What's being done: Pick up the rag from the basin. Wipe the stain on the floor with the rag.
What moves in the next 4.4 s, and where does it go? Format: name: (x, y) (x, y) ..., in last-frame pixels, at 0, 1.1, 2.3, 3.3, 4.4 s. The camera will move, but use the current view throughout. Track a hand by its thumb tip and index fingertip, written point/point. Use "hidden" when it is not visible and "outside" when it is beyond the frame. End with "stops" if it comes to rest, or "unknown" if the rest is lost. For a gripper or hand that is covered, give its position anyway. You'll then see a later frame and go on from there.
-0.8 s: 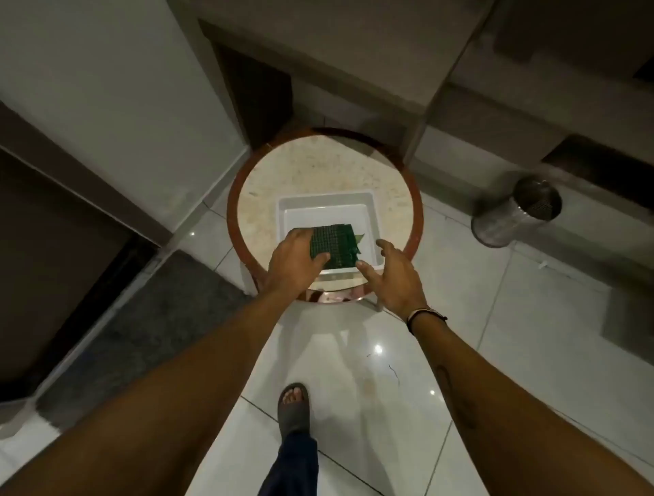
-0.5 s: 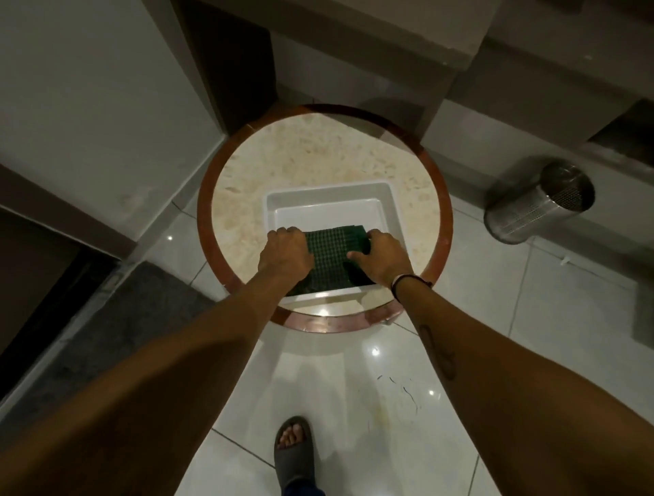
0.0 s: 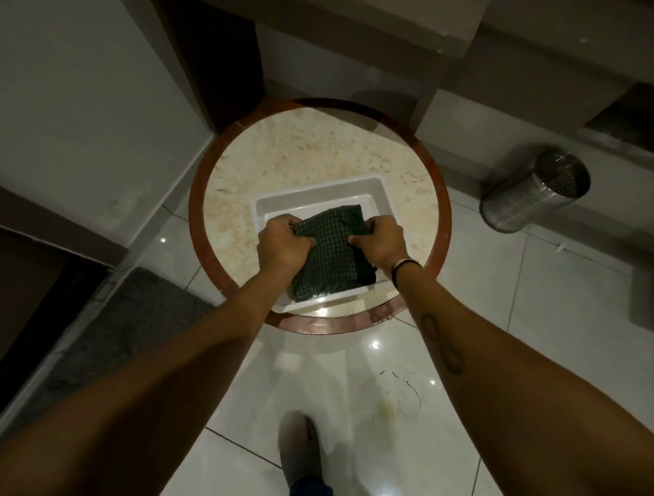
green checkered rag: (331, 252) outside (414, 441) (460, 451) (408, 441)
left hand: (310, 241)/(306, 231) outside (367, 476)/(358, 426) outside/(411, 438) (370, 451)/(338, 398)
right hand: (350, 238)/(357, 242) outside (398, 448)/(408, 425) (440, 449)/(456, 433) (394, 458)/(396, 429)

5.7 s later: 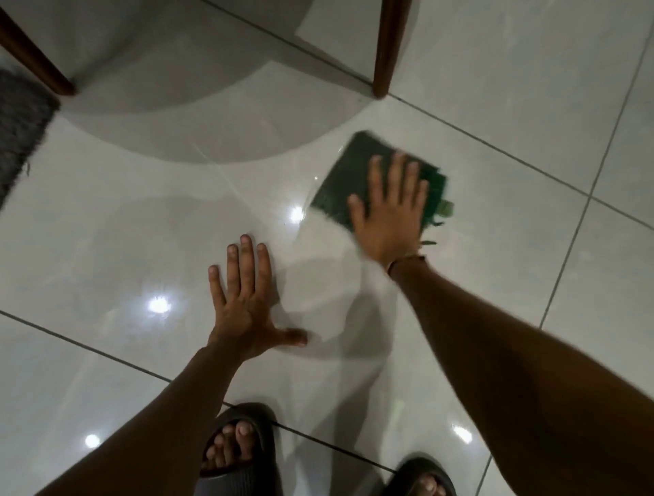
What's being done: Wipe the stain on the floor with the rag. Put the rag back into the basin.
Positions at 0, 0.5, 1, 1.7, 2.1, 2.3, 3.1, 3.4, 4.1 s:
green checkered rag: (378, 188) (345, 188) (340, 181) (369, 317) (430, 237) (373, 352) hidden hidden hidden
left hand: (318, 340)/(261, 247) (309, 347)/(261, 246) (306, 349)/(258, 247) (311, 351)/(257, 249) (309, 351)/(257, 248) (307, 353)/(284, 275) unknown
right hand: (353, 195)/(380, 158) (319, 200)/(338, 159) (311, 191)/(332, 153) (345, 340)/(349, 292) (402, 249)/(432, 218) (349, 373)/(357, 327) unknown

